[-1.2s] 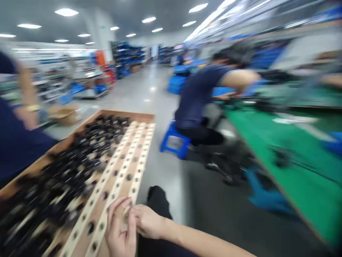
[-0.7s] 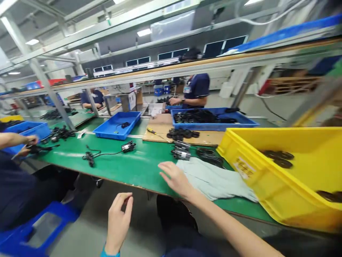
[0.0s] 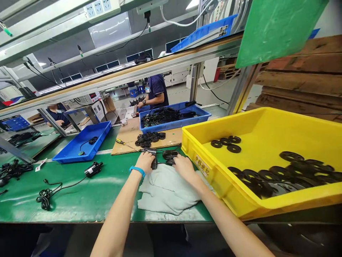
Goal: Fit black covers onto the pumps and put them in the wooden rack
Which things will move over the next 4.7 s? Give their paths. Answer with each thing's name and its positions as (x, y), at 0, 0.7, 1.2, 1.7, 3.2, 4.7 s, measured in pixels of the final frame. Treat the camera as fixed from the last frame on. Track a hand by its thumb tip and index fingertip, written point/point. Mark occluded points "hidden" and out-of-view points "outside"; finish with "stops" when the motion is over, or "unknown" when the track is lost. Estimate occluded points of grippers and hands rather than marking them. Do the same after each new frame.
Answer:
black pump with patterned cover and cord: (153, 163) outside hidden hidden hidden hidden
left hand: (150, 167)/(155, 160) outside unknown
right hand: (174, 164)/(175, 162) (37, 251)/(28, 244) unknown

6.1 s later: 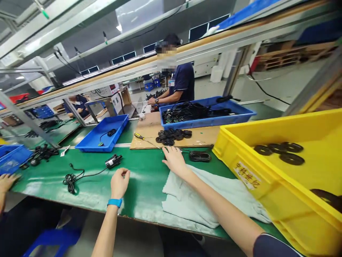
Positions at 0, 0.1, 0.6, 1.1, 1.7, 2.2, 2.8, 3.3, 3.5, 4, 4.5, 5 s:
black pump with patterned cover and cord: hidden (169, 152) (174, 147) (147, 167) hidden hidden hidden hidden hidden hidden hidden hidden
left hand: (130, 170)/(131, 172) (140, 163)/(140, 164) (177, 153)/(183, 148) (154, 173)/(146, 156) unknown
right hand: (163, 161)/(162, 151) (170, 159)/(170, 146) (197, 160)/(197, 151) (163, 158)/(160, 144) unknown

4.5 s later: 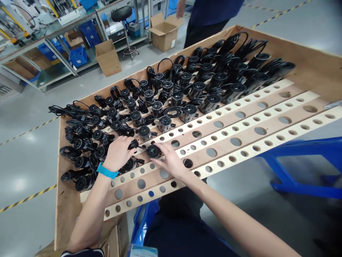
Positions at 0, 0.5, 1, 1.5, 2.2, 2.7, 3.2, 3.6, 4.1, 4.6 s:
left hand: (135, 148)/(135, 140) (142, 151)/(140, 139) (151, 154)/(151, 145) outside unknown
right hand: (152, 157)/(152, 144) (151, 158)/(150, 142) (198, 165)/(191, 157) unknown

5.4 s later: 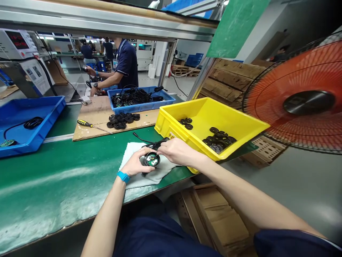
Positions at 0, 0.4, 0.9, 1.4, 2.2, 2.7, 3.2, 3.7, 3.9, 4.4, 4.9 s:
open black pump with exposed circuit board and cord: (151, 160) (153, 160) (150, 158) (142, 159) (125, 149) (136, 150) (137, 144) (143, 146) (143, 147) (136, 145) (147, 129)
left hand: (154, 168)/(158, 154) (155, 167)/(158, 152) (153, 166)/(154, 151) (146, 164)/(146, 148) (123, 150)/(125, 138) (140, 154)/(138, 146) (142, 157)/(138, 144) (147, 160)/(144, 145) (148, 159)/(145, 145) (140, 151)/(136, 140) (152, 139)/(150, 122)
right hand: (158, 152)/(163, 154) (158, 152)/(163, 153) (157, 152)/(155, 150) (146, 147)/(153, 149) (154, 113)/(148, 117) (146, 139)/(141, 128) (146, 141)/(144, 143) (148, 140)/(152, 147) (150, 141)/(155, 148) (144, 141)/(142, 138) (153, 113)/(163, 120)

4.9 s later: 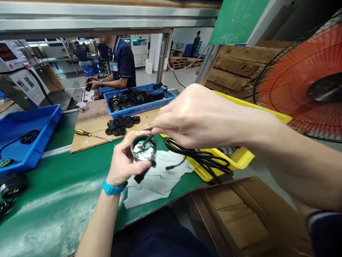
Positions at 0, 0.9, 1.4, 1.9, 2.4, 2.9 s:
open black pump with exposed circuit board and cord: (144, 149) (145, 162) stops
left hand: (152, 161)/(148, 135) (151, 173)/(150, 155) (147, 158)/(151, 153) (147, 156)/(150, 153) (134, 143)/(151, 153) (134, 141)/(153, 156)
right hand: (149, 130)/(164, 133) (150, 153)/(164, 155) (155, 150)/(159, 154) (155, 153)/(156, 156) (146, 150)/(161, 152) (150, 152)/(163, 155)

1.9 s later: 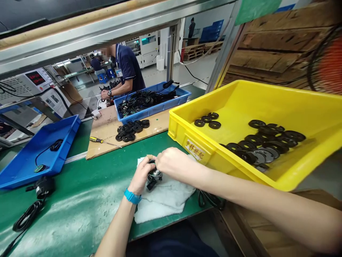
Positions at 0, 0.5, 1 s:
left hand: (155, 166)/(158, 162) (139, 153)/(159, 162) (139, 151)/(161, 166)
right hand: (163, 163)/(165, 166) (154, 159)/(170, 161) (158, 161)/(172, 164)

